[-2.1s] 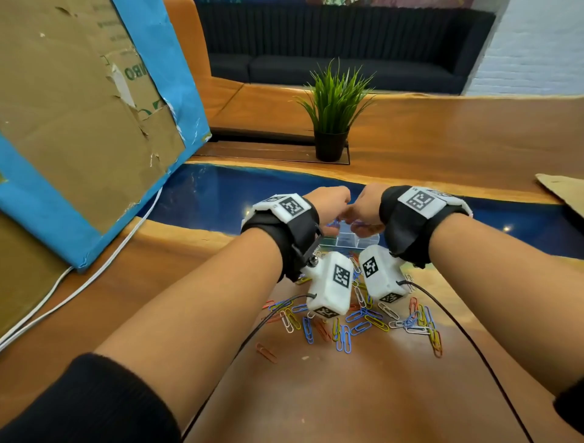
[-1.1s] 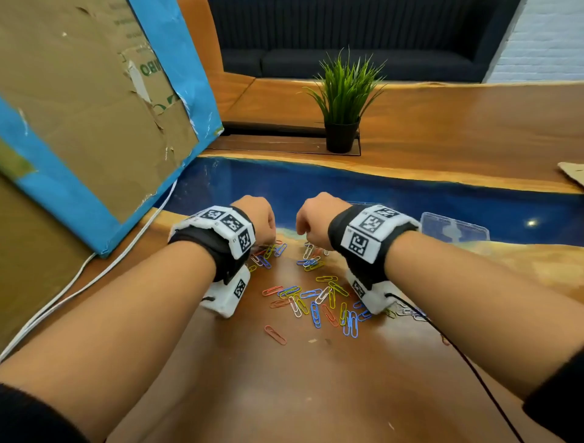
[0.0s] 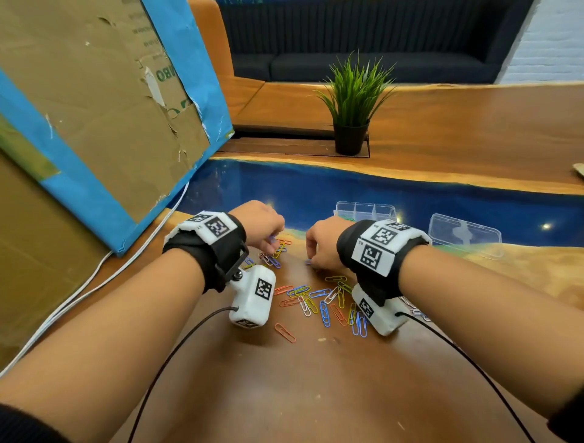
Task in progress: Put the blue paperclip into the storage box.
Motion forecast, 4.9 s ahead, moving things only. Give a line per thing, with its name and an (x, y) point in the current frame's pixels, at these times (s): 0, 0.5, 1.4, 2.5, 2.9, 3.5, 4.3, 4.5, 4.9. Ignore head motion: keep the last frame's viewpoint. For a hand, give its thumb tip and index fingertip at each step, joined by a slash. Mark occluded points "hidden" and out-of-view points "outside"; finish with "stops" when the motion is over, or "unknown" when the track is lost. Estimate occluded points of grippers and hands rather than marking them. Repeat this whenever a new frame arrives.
left hand: (278, 227)/(281, 232) (279, 264)/(282, 259) (286, 242)/(288, 247) (384, 158)/(383, 190) (378, 163)/(372, 190) (362, 249)/(362, 245) (352, 251)/(349, 253) (355, 250)/(350, 250) (349, 232)/(351, 247)
right hand: (307, 258)/(311, 254) (309, 251)/(311, 256) (310, 299)/(322, 290) (373, 195)/(368, 199) (383, 202)/(369, 207) (378, 252)/(377, 250) (373, 259)/(378, 257) (377, 261)/(385, 262) (376, 270)/(382, 267)

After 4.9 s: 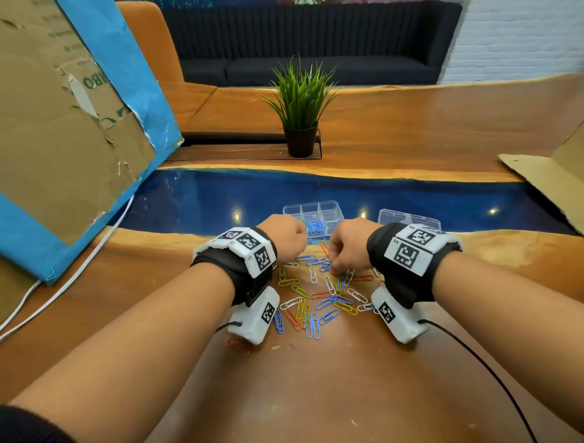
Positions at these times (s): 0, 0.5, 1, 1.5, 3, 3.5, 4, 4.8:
left hand: (300, 234)/(303, 249) (313, 257)/(313, 261) (298, 249)/(299, 242) (302, 249)/(299, 248) (337, 181)/(337, 196) (335, 178)/(336, 195) (326, 188)/(331, 197) (316, 256)/(317, 258)
right hand: (328, 270)/(334, 266) (334, 238)/(332, 248) (314, 233)/(313, 240) (319, 247)/(318, 242) (344, 206)/(347, 214) (335, 196)/(336, 203) (333, 200)/(320, 201) (325, 266)/(327, 262)

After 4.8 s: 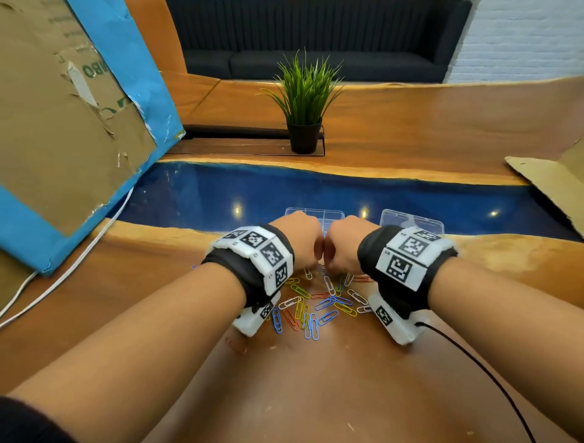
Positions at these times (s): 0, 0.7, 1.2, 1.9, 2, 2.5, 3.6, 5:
blue paperclip: (328, 317) (328, 317) (328, 317) (328, 317) (328, 317) (328, 317) (314, 297) hidden
left hand: (316, 255)/(317, 257) (312, 257)/(309, 259) (310, 253)/(310, 262) (318, 317)/(325, 309) (326, 318)/(331, 309) (328, 325)/(328, 317) (288, 287)/(283, 284) (314, 184)/(319, 188)
right hand: (325, 265)/(327, 261) (328, 272)/(337, 259) (336, 270)/(336, 265) (336, 269)/(332, 270) (337, 275)/(333, 271) (339, 261)/(340, 275) (303, 301)/(321, 296) (321, 204)/(315, 205)

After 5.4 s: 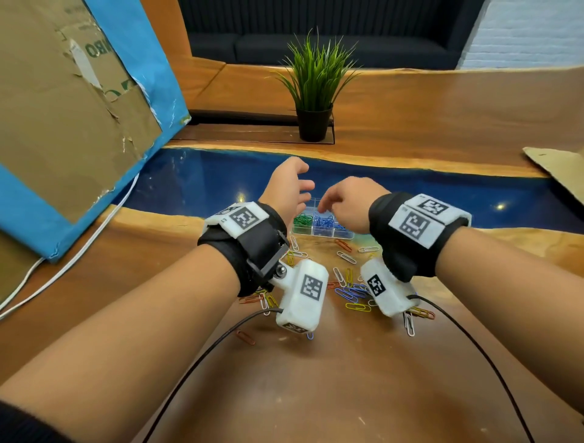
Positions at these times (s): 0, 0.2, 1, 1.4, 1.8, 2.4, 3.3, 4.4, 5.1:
blue paperclip: (287, 312) (287, 312) (287, 312) (287, 312) (287, 312) (287, 312) (287, 312) (287, 312) (297, 297)
left hand: (307, 169)/(311, 168) (296, 175)/(300, 177) (300, 187)/(309, 196) (244, 235)/(254, 232) (215, 244)/(221, 234) (208, 259)/(206, 257) (207, 259)/(202, 261) (252, 257)/(248, 264) (256, 291)/(252, 292)
right hand: (336, 203)/(315, 209) (334, 210)/(315, 213) (319, 211)/(316, 215) (320, 214)/(317, 215) (323, 216)/(319, 219) (262, 245)/(245, 246) (257, 252)/(246, 252) (272, 253)/(270, 257) (290, 292)/(299, 292)

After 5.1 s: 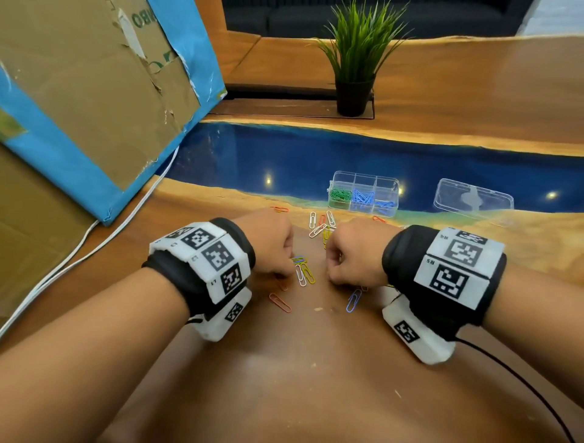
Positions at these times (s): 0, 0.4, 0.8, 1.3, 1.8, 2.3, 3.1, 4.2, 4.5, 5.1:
blue paperclip: (333, 270) (340, 262) (360, 249) (375, 243) (391, 236) hidden hidden hidden hidden hidden
blue paperclip: (298, 260) (298, 260) (298, 250) (318, 241) hidden hidden hidden hidden hidden hidden
left hand: (292, 263)/(288, 263) (286, 239)/(280, 236) (301, 248)/(282, 248) (318, 253)/(309, 246) (345, 262)/(345, 270) (354, 289)/(345, 283) (387, 198)/(378, 198) (387, 203)/(400, 204) (397, 274)/(395, 266) (401, 260)/(401, 260)
right hand: (327, 265)/(334, 267) (323, 253)/(336, 257) (343, 235)/(341, 240) (336, 272)/(340, 273) (370, 223)/(387, 233) (390, 172)/(382, 182) (412, 185)/(397, 186) (433, 254)/(426, 253) (430, 279)/(424, 277) (463, 241)/(466, 250)

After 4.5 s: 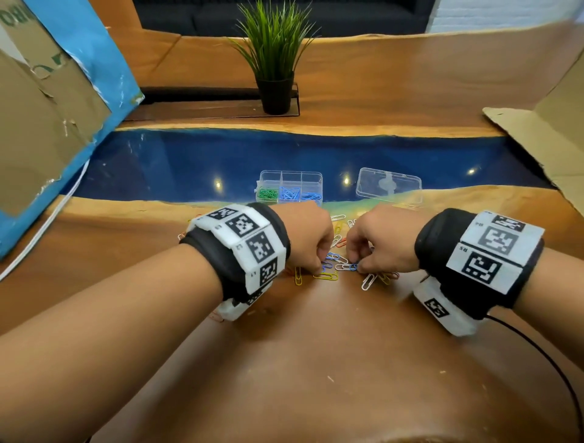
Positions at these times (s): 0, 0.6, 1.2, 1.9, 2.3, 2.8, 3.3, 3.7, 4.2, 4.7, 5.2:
left hand: (325, 265)/(323, 257) (326, 251)/(326, 251) (317, 248)/(314, 247) (305, 257)/(313, 258) (307, 266)/(301, 267) (302, 235)/(292, 228) (277, 185)/(299, 179) (268, 178)/(286, 177) (225, 217)/(233, 210) (244, 220)/(246, 211) (237, 224)/(240, 227)
right hand: (354, 264)/(349, 263) (378, 224)/(381, 233) (366, 253)/(366, 246) (319, 258)/(320, 252) (314, 234)/(324, 236) (308, 174)/(298, 174) (313, 209)/(308, 213) (298, 262)/(307, 258) (289, 187)/(289, 194) (254, 218)/(260, 221) (269, 227)/(266, 230)

